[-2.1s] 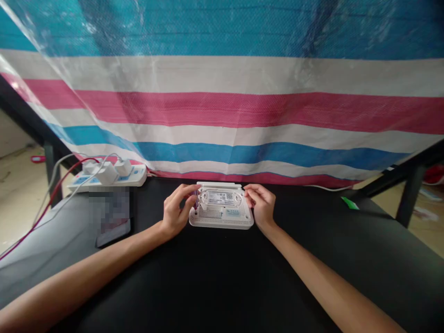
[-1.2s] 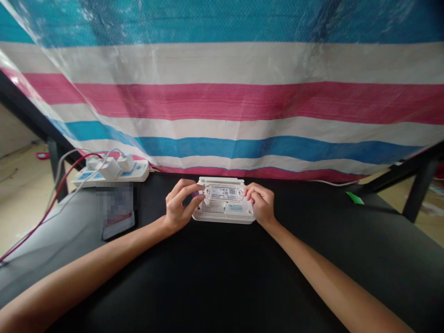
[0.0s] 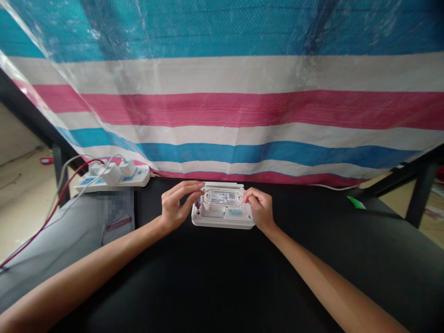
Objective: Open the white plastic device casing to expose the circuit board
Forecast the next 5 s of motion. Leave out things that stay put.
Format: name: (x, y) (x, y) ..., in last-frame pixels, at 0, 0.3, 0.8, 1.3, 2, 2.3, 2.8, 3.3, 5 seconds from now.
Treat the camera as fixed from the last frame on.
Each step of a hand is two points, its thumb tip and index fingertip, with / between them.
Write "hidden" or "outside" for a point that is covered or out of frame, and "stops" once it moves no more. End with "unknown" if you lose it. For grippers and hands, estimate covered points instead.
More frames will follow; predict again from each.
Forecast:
right hand: (249, 197)/(246, 205) (249, 197)/(247, 206) (250, 198)/(250, 208) (250, 197)/(249, 207) (250, 198)/(248, 207) (249, 197)/(248, 207) (249, 197)/(248, 207) (249, 197)/(247, 206) (250, 251)/(232, 240)

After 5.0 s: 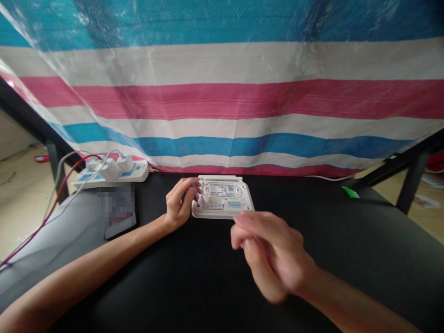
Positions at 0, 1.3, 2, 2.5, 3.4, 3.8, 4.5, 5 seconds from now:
left hand: (192, 190)/(198, 180) (198, 191)/(202, 178) (195, 184)/(195, 170) (197, 190)/(202, 177) (200, 193)/(201, 176) (201, 194)/(202, 178) (202, 196)/(207, 181) (201, 192)/(204, 178)
right hand: (249, 238)/(231, 228) (240, 190)/(231, 184) stops

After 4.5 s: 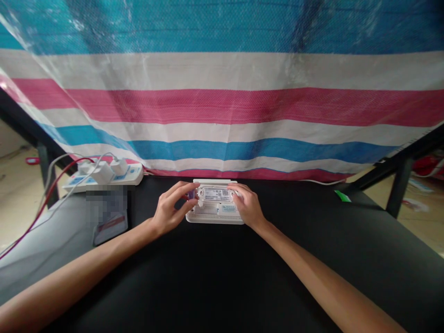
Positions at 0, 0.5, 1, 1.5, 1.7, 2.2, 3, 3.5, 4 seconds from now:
small purple and red screwdriver: (190, 197) (190, 194) (184, 190) (190, 194) stops
left hand: (196, 200)/(200, 185) (195, 196)/(198, 182) (188, 189)/(183, 172) (192, 197)/(196, 181) (196, 201)/(194, 188) (196, 202)/(197, 190) (192, 197)/(194, 182) (193, 197)/(199, 181) (195, 197)/(198, 184)

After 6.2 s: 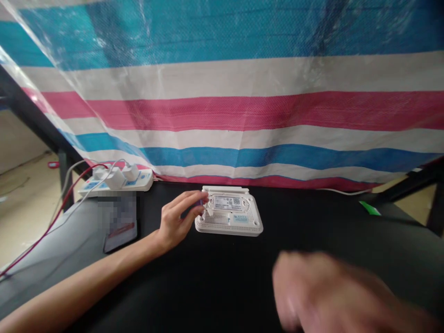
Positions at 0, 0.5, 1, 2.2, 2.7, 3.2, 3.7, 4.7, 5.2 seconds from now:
left hand: (200, 208)/(208, 196) (201, 205)/(206, 191) (208, 209)/(209, 197) (205, 213)/(216, 201) (202, 206)/(206, 191) (206, 210)/(210, 198) (204, 208)/(208, 196) (197, 202)/(188, 186) (195, 199)/(189, 185)

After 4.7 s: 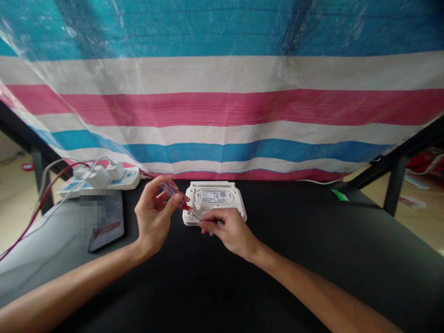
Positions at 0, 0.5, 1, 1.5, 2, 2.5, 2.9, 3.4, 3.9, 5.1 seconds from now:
small purple and red screwdriver: (180, 200) (179, 197) (179, 196) (183, 188) (185, 175) (190, 180) (189, 181) (190, 185) (190, 183) (188, 181)
left hand: (181, 193)/(172, 178) (181, 191)/(174, 178) (181, 191)/(174, 179) (183, 178)/(177, 166) (189, 171)/(190, 160) (190, 180)/(193, 167) (192, 179)/(194, 170) (188, 176)/(193, 169) (189, 176)/(191, 166) (188, 175)/(190, 165)
right hand: (198, 223)/(197, 228) (252, 187)/(247, 191) (250, 201)/(247, 205) (239, 186)/(234, 185) (221, 198)/(217, 193) stops

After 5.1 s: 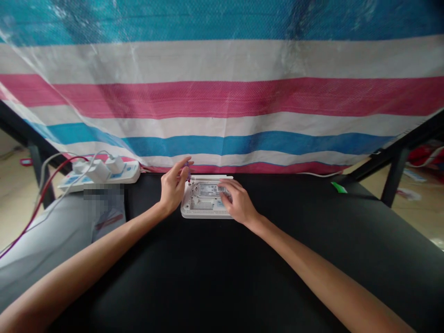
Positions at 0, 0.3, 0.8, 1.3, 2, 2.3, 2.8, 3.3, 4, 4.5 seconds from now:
small purple and red screwdriver: (189, 175) (187, 175) (187, 175) (188, 174) (188, 174) (188, 175) (188, 175) (187, 175) (191, 178) (211, 186)
left hand: (188, 169)/(190, 159) (191, 170)/(190, 162) (190, 171)/(188, 159) (191, 173)/(190, 160) (189, 172)/(190, 160) (190, 172)/(189, 157) (191, 173)/(191, 160) (191, 174)/(190, 159) (192, 172)/(183, 161) (208, 183)/(205, 182)

